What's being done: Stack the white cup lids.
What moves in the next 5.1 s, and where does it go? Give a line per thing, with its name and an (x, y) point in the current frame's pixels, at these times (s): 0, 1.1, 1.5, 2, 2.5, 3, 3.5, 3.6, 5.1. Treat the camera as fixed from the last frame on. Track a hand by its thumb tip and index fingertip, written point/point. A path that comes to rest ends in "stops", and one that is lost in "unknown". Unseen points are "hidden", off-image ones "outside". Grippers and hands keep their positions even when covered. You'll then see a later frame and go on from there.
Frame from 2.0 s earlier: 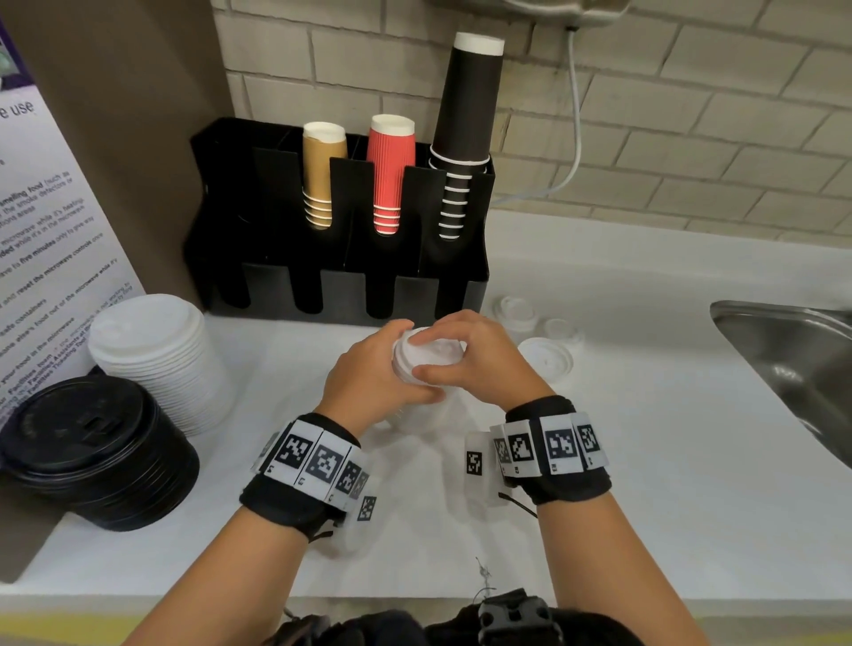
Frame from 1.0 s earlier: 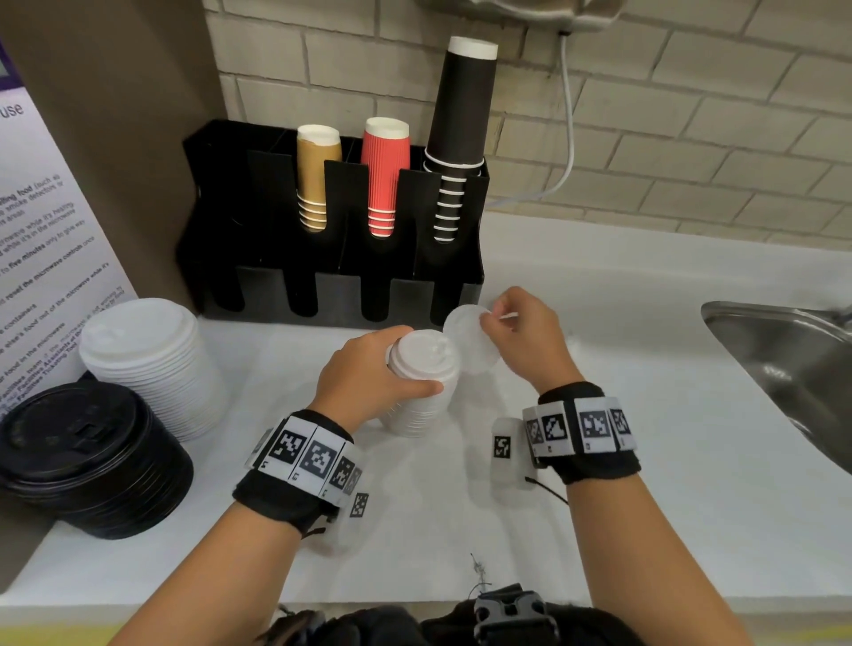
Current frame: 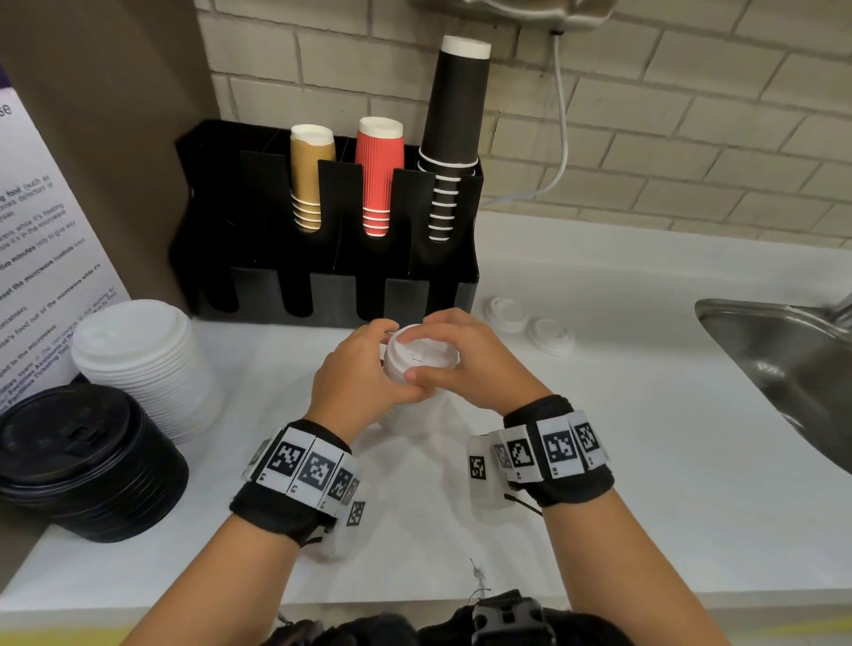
stack of small white lids: (415, 393) (418, 381) (415, 387) (416, 391) (417, 381) (417, 379) (415, 376) (416, 385) (493, 347)
small white lid: (550, 334) (546, 327) (440, 339) (419, 347) (422, 346) (423, 345) (414, 346) hidden hidden
small white lid: (505, 313) (505, 313) (505, 313) (505, 313) (505, 313) (478, 319) (450, 325) (431, 338) (514, 302)
left hand: (436, 386)/(405, 330) (434, 389)/(414, 336) (437, 389)/(391, 301) (435, 386)/(369, 286) (439, 379)/(416, 331) (438, 379)/(413, 336) (439, 379)/(385, 303) (440, 379)/(382, 301) (458, 320)/(455, 344)
right hand: (405, 375)/(397, 338) (531, 316)/(550, 301) (434, 348)/(434, 315) (411, 364)/(399, 333) (496, 278)/(498, 278) (490, 316)/(503, 293) (444, 322)/(443, 297) (422, 343)/(423, 313) (498, 312)/(497, 280)

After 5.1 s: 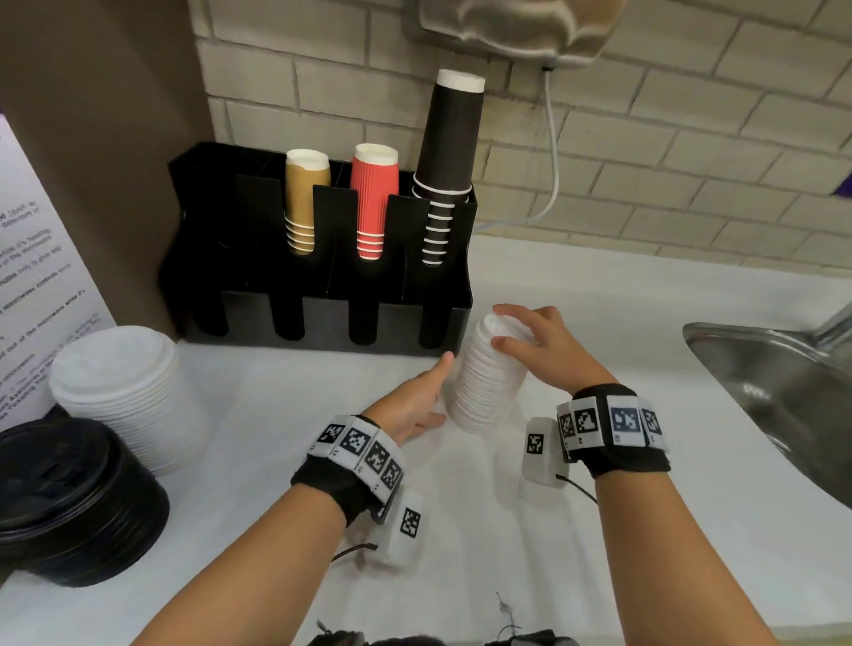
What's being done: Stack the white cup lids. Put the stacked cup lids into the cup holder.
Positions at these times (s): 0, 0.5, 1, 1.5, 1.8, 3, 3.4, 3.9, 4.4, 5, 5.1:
stack of small white lids: (487, 374) (487, 374) (488, 368) (476, 361) stops
small white lid: (507, 329) (493, 326) (494, 315) hidden hidden hidden hidden hidden hidden hidden hidden
bunch of small white lids: hidden hidden hidden (418, 321) (394, 334) (299, 345) (300, 344) (296, 341) (272, 266) (277, 315) (279, 320)
left hand: (452, 348)/(448, 370) (372, 356)/(391, 373) (365, 348)/(385, 366) (393, 276)/(429, 281) (360, 281)/(411, 294) (294, 290)/(345, 292) (295, 292)/(337, 296) (272, 288)/(331, 302) (211, 244)/(269, 260) (169, 260)/(196, 256) (170, 266)/(196, 259)
right hand: (492, 339)/(490, 307) (470, 361)/(467, 319) (475, 356)/(470, 311) (396, 339)/(380, 283) (398, 353)/(370, 294) (303, 367)/(299, 294) (307, 371)/(297, 294) (291, 385)/(286, 297) (281, 294)/(278, 233) (291, 322)/(285, 276) (292, 324)/(285, 280)

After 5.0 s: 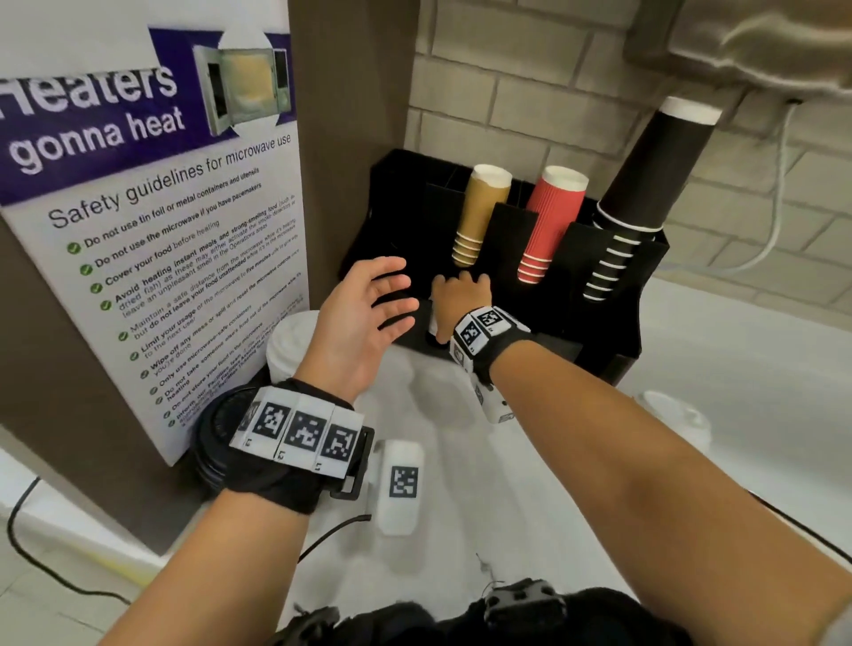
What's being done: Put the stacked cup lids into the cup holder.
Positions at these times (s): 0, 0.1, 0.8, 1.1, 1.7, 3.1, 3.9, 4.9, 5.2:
stack of small white lids: (672, 424) (672, 424) (672, 424) (672, 424) (672, 445) hidden hidden (671, 441) (636, 444)
bunch of small white lids: (435, 322) (434, 326) (451, 333) stops
bunch of small white lids: hidden hidden hidden hidden (700, 401) (560, 370) (442, 299) (459, 309) (459, 309)
left hand: (385, 262)/(406, 262) (384, 267)/(406, 265) (413, 285)/(433, 286) (458, 311)/(474, 312) (501, 330)/(514, 326) (575, 421)/(543, 298) (397, 250)/(406, 232) (430, 283)/(446, 273) (457, 324)/(472, 316)
right hand: (440, 330)/(443, 284) (440, 332)/(440, 287) (640, 311)/(627, 290) (641, 415)/(683, 374) (647, 400)/(688, 365) (538, 389)/(545, 310) (447, 313)/(443, 279) (502, 311)/(522, 273) (610, 435)/(637, 386)

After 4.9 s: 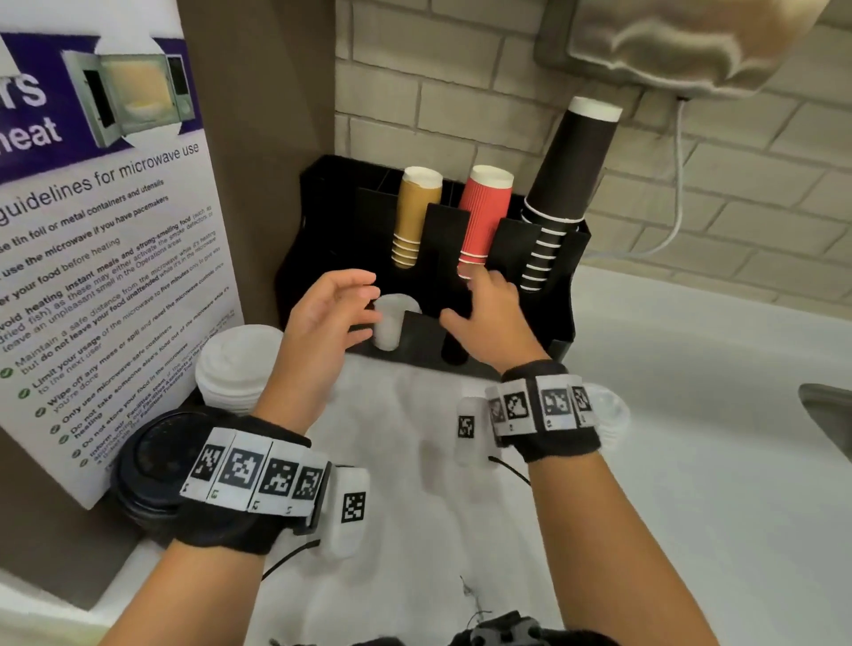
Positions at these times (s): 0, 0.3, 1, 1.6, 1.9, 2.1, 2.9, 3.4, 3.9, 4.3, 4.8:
stack of small white lids: (606, 417) (574, 423) (581, 435) (581, 435) (581, 435) (581, 435) (581, 435) (581, 435) (580, 438) stops
bunch of small white lids: hidden (583, 397) (520, 352) (484, 359) (479, 356) (463, 334) (385, 299) (385, 304) (399, 301) stops
bunch of small white lids: hidden hidden hidden hidden hidden hidden hidden hidden hidden (586, 417) (541, 382)
left hand: (363, 287)/(377, 276) (396, 326)/(409, 316) (534, 424)/(506, 312) (500, 400)/(476, 306) (497, 402)/(472, 303) (476, 378)/(448, 282) (354, 280)/(349, 259) (349, 289)/(350, 270) (389, 324)/(398, 314) (430, 352)/(440, 343) (547, 447)/(511, 332)
right hand: (442, 309)/(459, 271) (553, 418)/(575, 369) (486, 368)/(492, 319) (485, 367)/(479, 314) (467, 381)/(474, 315) (451, 351)/(460, 291) (393, 325)/(392, 282) (392, 325)/(389, 298) (532, 349)/(544, 334) (552, 438)/(569, 392) (495, 394)/(499, 337)

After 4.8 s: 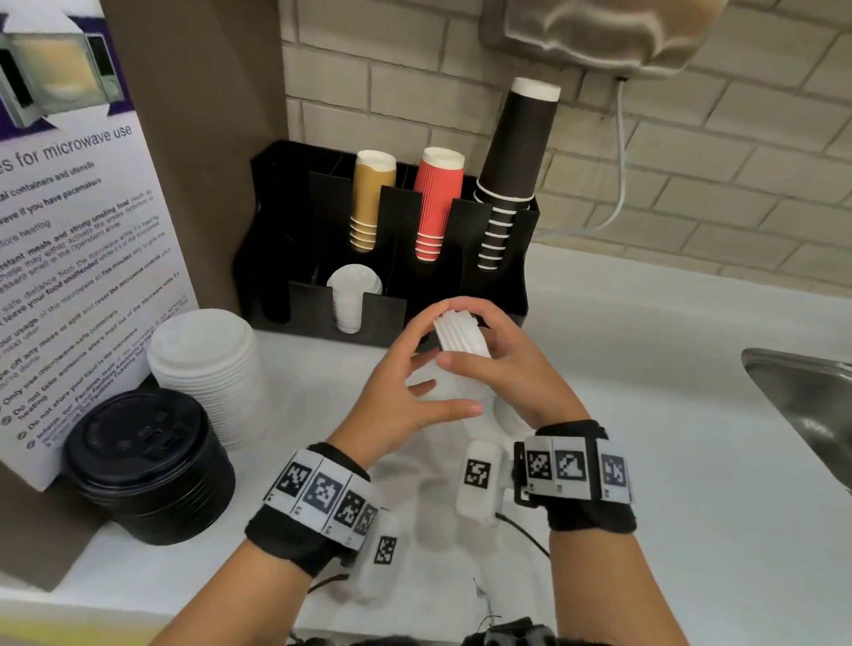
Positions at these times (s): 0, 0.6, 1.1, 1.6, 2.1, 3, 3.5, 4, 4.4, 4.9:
bunch of small white lids: (462, 338) (438, 350) (435, 350) (420, 342) (360, 241) (337, 276) (352, 269) stops
bunch of small white lids: hidden hidden hidden hidden hidden hidden hidden (525, 391) (462, 342) (421, 346)
left hand: (486, 405)/(452, 303) (451, 391)/(430, 303) (454, 397)/(430, 300) (441, 385)/(411, 284) (310, 274)/(298, 247) (296, 289)/(293, 265) (346, 316)/(352, 300) (387, 339)/(393, 326) (459, 401)/(438, 305) (438, 385)/(416, 307)
right hand: (437, 360)/(442, 308) (440, 351)/(436, 304) (439, 355)/(435, 305) (414, 365)/(417, 301) (346, 268)/(361, 218) (348, 299)/(345, 255) (489, 316)/(502, 299) (508, 422)/(530, 373) (444, 369)/(452, 310) (425, 363)/(420, 313)

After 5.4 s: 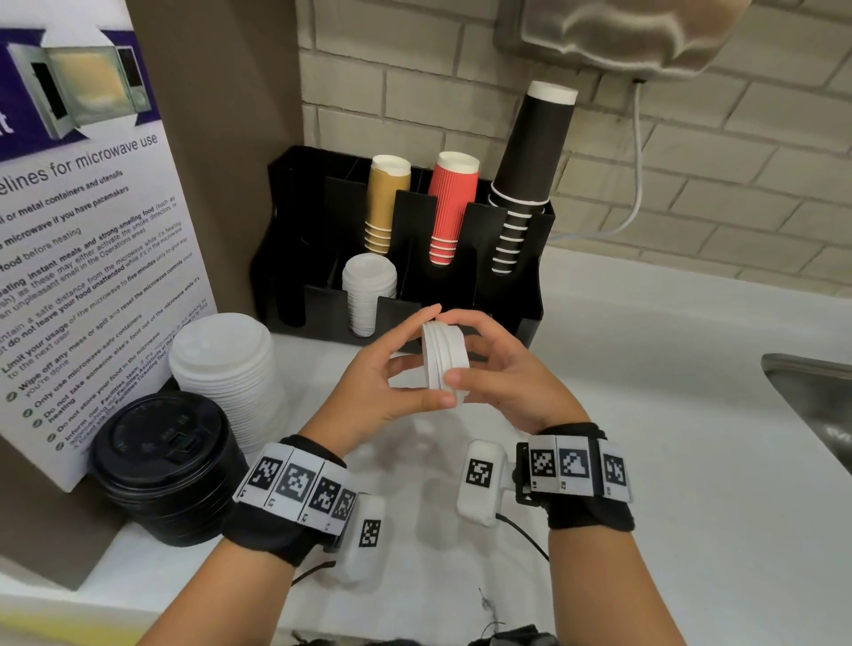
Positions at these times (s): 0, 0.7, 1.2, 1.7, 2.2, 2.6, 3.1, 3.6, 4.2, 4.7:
stack of small white lids: hidden hidden hidden hidden hidden hidden (526, 415) (480, 346) (425, 333) (357, 236)
bunch of small white lids: (445, 360) (428, 346) (387, 230) (354, 266) (351, 268) (364, 263) stops
left hand: (461, 400)/(440, 304) (451, 387)/(425, 296) (330, 279)/(318, 244) (310, 283)/(305, 258) (321, 288)/(316, 265) (350, 307)/(358, 290) (409, 336)/(420, 325) (478, 404)/(459, 306) (450, 376)/(420, 276) (333, 298)/(322, 272)
right hand: (440, 377)/(437, 319) (423, 369)/(425, 307) (376, 251)/(387, 203) (361, 287)/(355, 245) (363, 294)/(363, 261) (466, 293)/(480, 275) (520, 444)/(519, 395) (462, 373)/(459, 312) (417, 352)/(415, 298) (352, 260)/(353, 220)

